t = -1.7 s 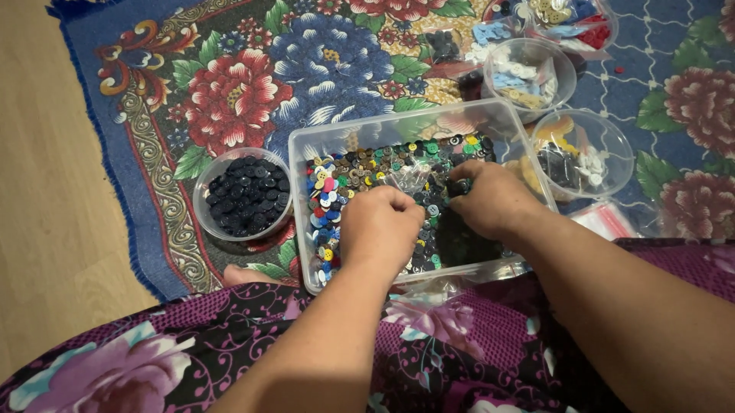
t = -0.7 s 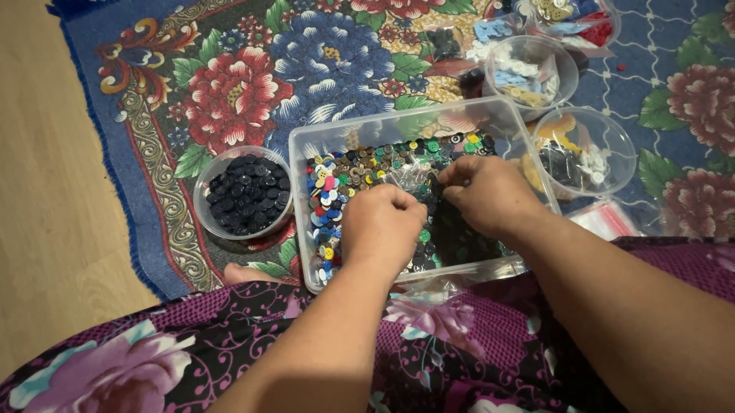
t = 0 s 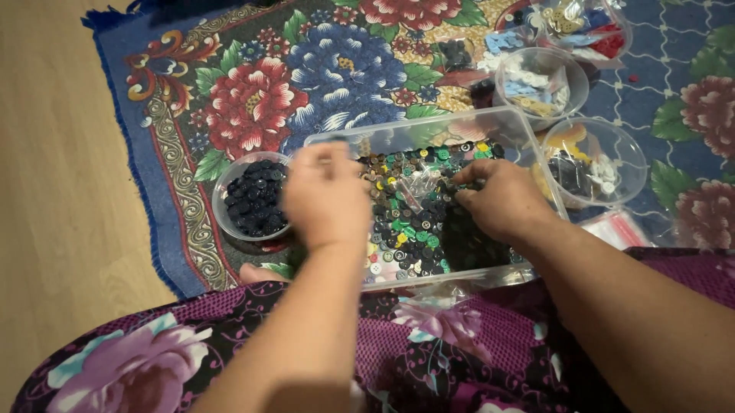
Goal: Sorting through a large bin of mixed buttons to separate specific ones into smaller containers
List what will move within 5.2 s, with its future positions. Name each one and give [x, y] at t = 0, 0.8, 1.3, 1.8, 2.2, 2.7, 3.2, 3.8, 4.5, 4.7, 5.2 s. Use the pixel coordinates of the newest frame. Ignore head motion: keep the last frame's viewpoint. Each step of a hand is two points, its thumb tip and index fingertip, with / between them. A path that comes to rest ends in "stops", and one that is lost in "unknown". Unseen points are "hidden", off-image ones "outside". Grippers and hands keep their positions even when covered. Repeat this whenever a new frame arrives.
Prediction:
left hand: [337, 151]/[345, 155] [271, 161]/[280, 153] [258, 156]/[277, 154] [240, 176]/[256, 169] [248, 187]/[258, 182] [417, 188]/[410, 191] [382, 169]/[381, 179] [282, 162]/[293, 166] [404, 197]/[405, 200] [324, 149]/[331, 160] [337, 145]/[344, 156]
right hand: [465, 196]/[456, 185] [473, 184]/[469, 173] [472, 180]/[464, 165] [468, 184]/[465, 180] [468, 175]/[468, 171] [437, 170]/[438, 173] [450, 189]/[441, 184] [480, 180]/[466, 178] [422, 189]/[415, 177] [466, 176]/[467, 160] [474, 186]/[475, 177]

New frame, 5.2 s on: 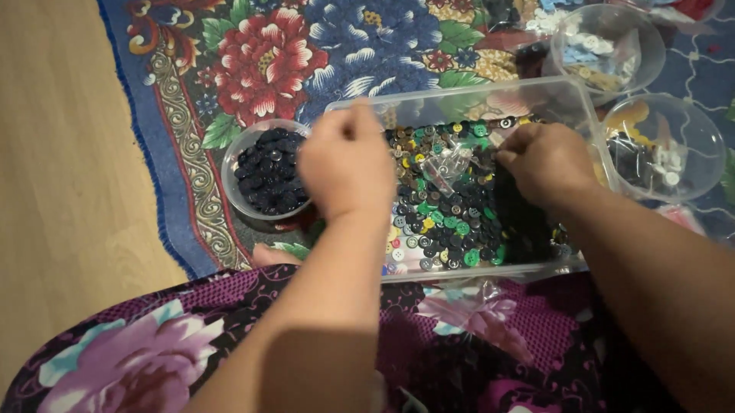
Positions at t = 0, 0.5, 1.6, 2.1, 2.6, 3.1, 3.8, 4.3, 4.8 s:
small black button: hidden hidden hidden hidden hidden [455, 143] [362, 153] [300, 159] [300, 159]
left hand: [360, 112]/[366, 125] [449, 162]/[450, 170] [453, 162]/[442, 158] [304, 119]/[318, 120] [352, 116]/[359, 116] [452, 157]/[445, 151] [297, 128]/[307, 124] [382, 122]/[383, 111] [444, 164]/[438, 153]
right hand: [501, 162]/[502, 153] [453, 142]/[456, 149] [466, 157]/[472, 156] [502, 147]/[508, 146] [489, 143]/[494, 151] [456, 146]/[459, 156] [509, 164]/[504, 144] [506, 147]/[511, 135] [476, 135]/[478, 137]

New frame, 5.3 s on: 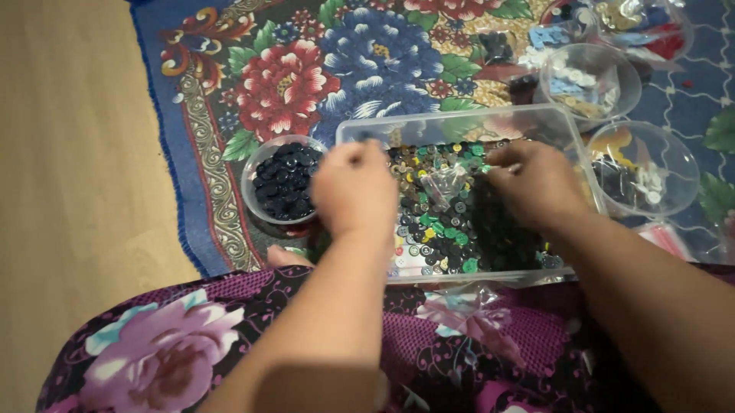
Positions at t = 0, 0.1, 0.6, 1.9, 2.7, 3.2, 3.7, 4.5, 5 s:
left hand: [379, 151]/[382, 157] [334, 150]/[350, 156] [391, 153]/[399, 160] [447, 195]/[457, 201] [320, 142]/[337, 146] [449, 177]/[451, 195] [330, 145]/[349, 150] [450, 197]/[452, 196] [409, 176]/[412, 179]
right hand: [489, 175]/[488, 165] [506, 178]/[502, 166] [501, 183]/[498, 177] [503, 177]/[517, 180] [495, 184]/[502, 173] [465, 165]/[464, 165] [519, 171]/[519, 161] [512, 163]/[498, 158] [466, 200]/[460, 189]

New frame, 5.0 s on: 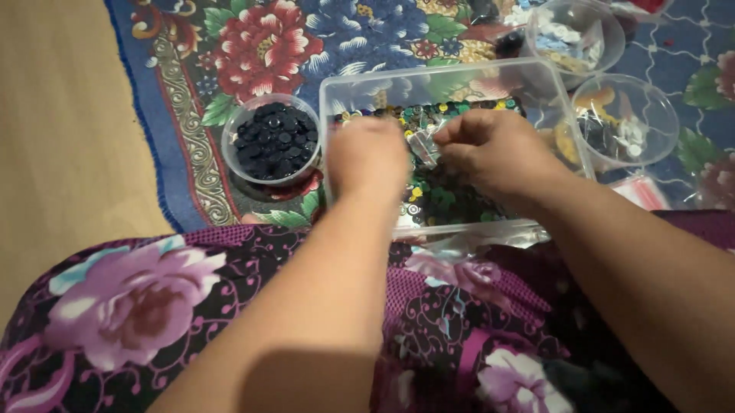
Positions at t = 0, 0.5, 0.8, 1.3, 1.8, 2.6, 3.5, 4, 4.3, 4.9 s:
left hand: [385, 132]/[389, 138] [322, 131]/[337, 126] [394, 166]/[411, 157] [408, 168]/[415, 177] [386, 119]/[390, 132] [397, 128]/[402, 136] [411, 140]/[408, 144] [297, 100]/[331, 110] [360, 115]/[374, 127] [359, 124]/[370, 137]
right hand: [443, 155]/[437, 145] [440, 182]/[417, 168] [474, 137]/[476, 131] [440, 154]/[436, 149] [449, 123]/[443, 120] [423, 124]/[417, 131] [417, 136]/[416, 139] [442, 142]/[431, 128] [432, 145]/[427, 137] [410, 139]/[404, 138]

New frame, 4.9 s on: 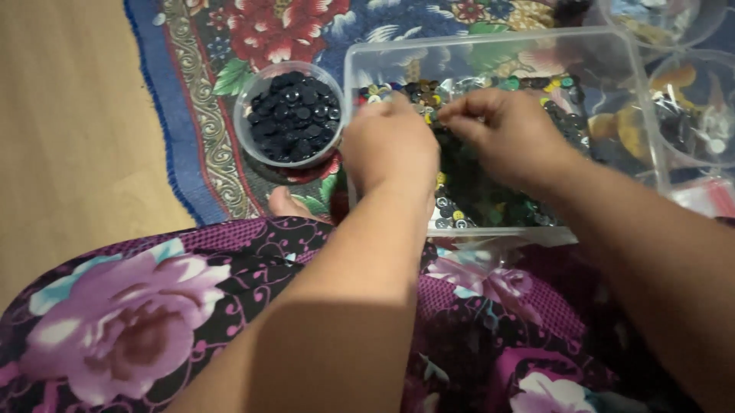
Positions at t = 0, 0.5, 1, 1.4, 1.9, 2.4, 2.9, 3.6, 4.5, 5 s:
left hand: [395, 105]/[406, 120] [391, 105]/[395, 116] [403, 114]/[406, 121] [330, 114]/[346, 130] [440, 161]/[438, 173] [449, 163]/[456, 175] [465, 142]/[464, 155] [321, 85]/[348, 89] [375, 91]/[385, 97] [384, 98]/[387, 103]
right hand: [451, 124]/[444, 123] [446, 147]/[440, 149] [471, 137]/[466, 133] [544, 134]/[535, 122] [522, 134]/[514, 120] [499, 127]/[491, 109] [481, 134]/[473, 138] [490, 131]/[482, 122] [511, 122]/[510, 122] [499, 146]/[496, 141]

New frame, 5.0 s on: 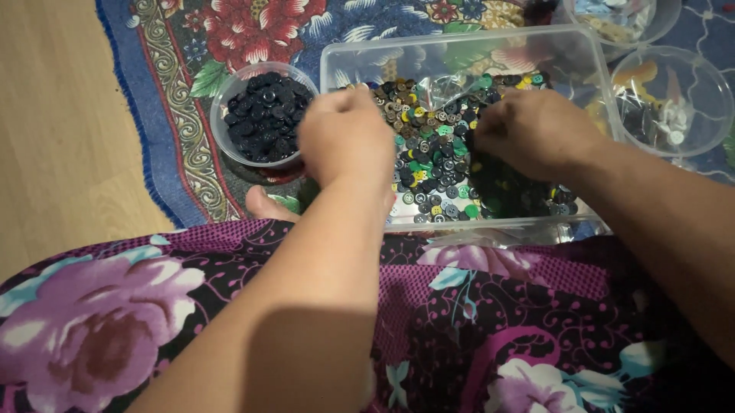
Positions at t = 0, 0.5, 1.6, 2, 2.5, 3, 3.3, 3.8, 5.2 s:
left hand: [363, 96]/[368, 101] [439, 132]/[437, 128] [409, 131]/[425, 138] [445, 137]/[447, 146] [437, 122]/[443, 131] [312, 64]/[335, 75] [419, 128]/[426, 136] [314, 70]/[327, 75] [301, 66]/[341, 86]
right hand: [484, 144]/[481, 139] [456, 117]/[461, 133] [461, 137]/[468, 138] [467, 118]/[466, 126] [467, 111]/[458, 122] [457, 162]/[452, 149] [455, 129]/[455, 139] [516, 115]/[513, 104] [514, 128]/[514, 122]

